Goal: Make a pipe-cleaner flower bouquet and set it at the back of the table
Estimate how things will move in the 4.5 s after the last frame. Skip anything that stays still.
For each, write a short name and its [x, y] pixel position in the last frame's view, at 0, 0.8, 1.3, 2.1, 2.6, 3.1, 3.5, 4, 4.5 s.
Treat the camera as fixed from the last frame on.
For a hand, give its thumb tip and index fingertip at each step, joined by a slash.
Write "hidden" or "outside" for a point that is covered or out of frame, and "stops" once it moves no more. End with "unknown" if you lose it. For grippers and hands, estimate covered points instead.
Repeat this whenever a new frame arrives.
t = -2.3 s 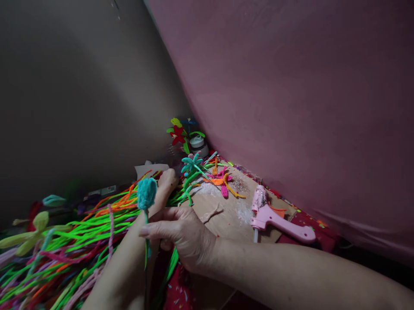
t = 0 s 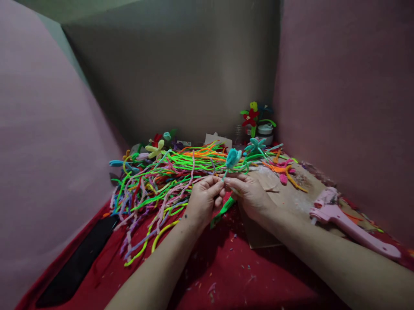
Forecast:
teal pipe-cleaner flower bud on a stem: [232, 161] [235, 162] [234, 159] [225, 168] [223, 168] [221, 171] [226, 167] [234, 168] [229, 166]
small roll of clear tape: hidden hidden [235, 193] [230, 198] [229, 200] [229, 202] [230, 198] hidden hidden
left hand: [229, 181]/[224, 187] [225, 188]/[228, 188] [229, 183]/[230, 191] [165, 178]/[167, 178] [170, 178]/[172, 177] [175, 177]/[178, 179] [184, 174]/[183, 174] [221, 193]/[220, 187] [222, 190]/[222, 196]
right hand: [225, 182]/[222, 180] [226, 180]/[223, 177] [225, 181]/[223, 178] [220, 190]/[218, 188] [218, 192]/[221, 192] [217, 194]/[222, 197] [220, 188]/[219, 187] [222, 186]/[221, 185] [219, 185]/[216, 186]

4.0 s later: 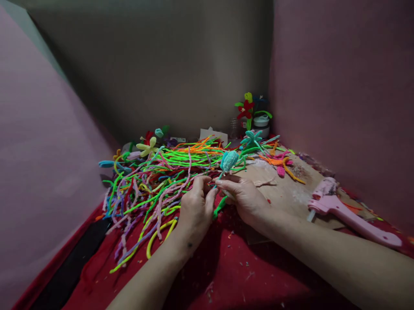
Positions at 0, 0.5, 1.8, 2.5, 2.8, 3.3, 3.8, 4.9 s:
teal pipe-cleaner flower bud on a stem: [228, 163] [223, 161] [224, 160] [227, 160] [226, 160] [222, 158] [212, 170] [204, 176]
left hand: [217, 189]/[215, 184] [217, 187]/[217, 193] [210, 189]/[215, 192] [219, 191]/[220, 195] [216, 188]/[214, 195] [212, 189]/[212, 196] [212, 186]/[208, 188] [211, 194]/[211, 197]
right hand: [217, 182]/[216, 182] [213, 182]/[209, 183] [213, 186]/[213, 183] [215, 184]/[219, 182] [216, 182]/[216, 182] [214, 185]/[210, 185] [206, 195]/[207, 198] [203, 206]/[204, 212]

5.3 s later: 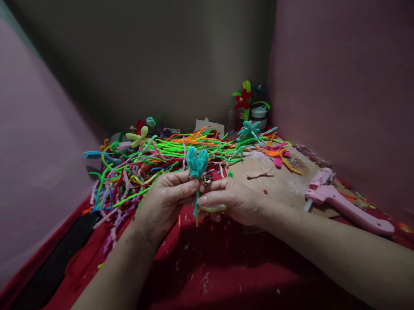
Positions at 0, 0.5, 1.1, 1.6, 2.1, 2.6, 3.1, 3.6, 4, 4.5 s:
teal pipe-cleaner flower bud on a stem: [197, 165] [203, 159] [199, 165] [194, 165] [201, 160] [200, 164] [197, 164] [201, 160] [198, 161] [199, 163]
left hand: [204, 185]/[202, 190] [208, 182]/[202, 185] [207, 188]/[208, 193] [201, 185]/[200, 197] [206, 182]/[197, 188] [206, 182]/[197, 194] [202, 182]/[193, 196] [203, 177]/[200, 188] [209, 182]/[198, 191] [205, 187]/[201, 195]
right hand: [199, 203]/[198, 205] [199, 190]/[196, 196] [195, 202]/[204, 212] [201, 208]/[203, 215] [200, 196]/[204, 204] [198, 200]/[203, 211] [196, 202]/[201, 214] [203, 194]/[204, 205] [204, 198]/[210, 205] [196, 202]/[195, 211]

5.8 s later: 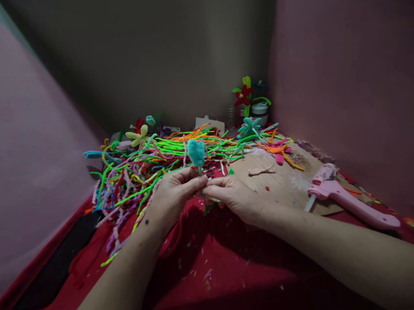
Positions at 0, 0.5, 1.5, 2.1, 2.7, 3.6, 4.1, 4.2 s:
small roll of clear tape: hidden [212, 211] [214, 205] [215, 200] [214, 200] hidden hidden hidden
left hand: [208, 179]/[201, 188] [204, 184]/[197, 197] [205, 182]/[198, 193] [203, 177]/[206, 182] [206, 180]/[200, 191] [206, 179]/[200, 189] [205, 177]/[207, 180] [208, 177]/[207, 176]
right hand: [203, 192]/[211, 202] [199, 204]/[186, 216] [202, 197]/[194, 210] [202, 193]/[200, 205] [202, 191]/[206, 206] [201, 189]/[207, 204] [201, 194]/[204, 205] [200, 191]/[207, 203]

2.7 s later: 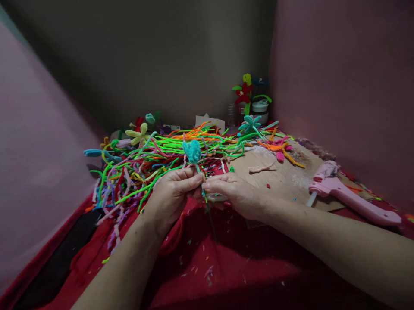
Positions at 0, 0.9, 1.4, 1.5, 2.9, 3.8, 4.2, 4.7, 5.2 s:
teal pipe-cleaner flower bud on a stem: [192, 154] [194, 152] [199, 147] [200, 145] [183, 146] [228, 177] stops
small roll of clear tape: [215, 197] hidden hidden hidden [219, 196] [245, 200] stops
scissors with yellow and orange handles: [174, 235] [174, 235] [174, 235] [174, 235] [174, 235] [170, 228] [164, 244] [196, 268] [202, 253]
left hand: [207, 177]/[201, 188] [207, 176]/[201, 186] [206, 174]/[208, 177] [208, 174]/[208, 173] [196, 173]/[195, 182] [168, 227]/[165, 228] [161, 254]/[168, 235] [198, 291]/[207, 266] [216, 271]/[217, 248]
right hand: [203, 187]/[207, 203] [202, 186]/[209, 201] [202, 191]/[206, 202] [201, 188]/[208, 200] [203, 192]/[200, 205] [230, 197]/[232, 203] [230, 193]/[230, 197] [229, 189]/[224, 189] [230, 191]/[225, 189]

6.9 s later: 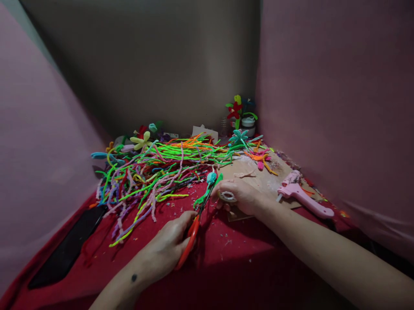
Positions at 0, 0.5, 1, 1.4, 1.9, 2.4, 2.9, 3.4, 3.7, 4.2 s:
small roll of clear tape: [228, 196] [226, 194] [225, 195] [225, 195] [225, 193] [225, 194] [224, 192] [224, 194] [223, 190] [219, 194]
scissors with yellow and orange handles: [193, 228] [193, 239] [171, 230] [163, 222] stops
left hand: [198, 235]/[202, 231] [193, 247]/[197, 247] [174, 215]/[180, 208] [211, 192]/[214, 186] [214, 189]/[215, 189] [214, 195]/[218, 191] [209, 191]/[213, 189] [214, 193]/[217, 189] [212, 194]/[211, 199] [216, 209]/[212, 210]
right hand: [218, 192]/[214, 197] [218, 189]/[213, 193] [218, 188]/[213, 195] [217, 188]/[215, 193] [216, 185]/[217, 192] [215, 184]/[218, 193] [216, 184]/[211, 189] [215, 186]/[208, 189] [212, 194]/[206, 183] [216, 199]/[207, 183]

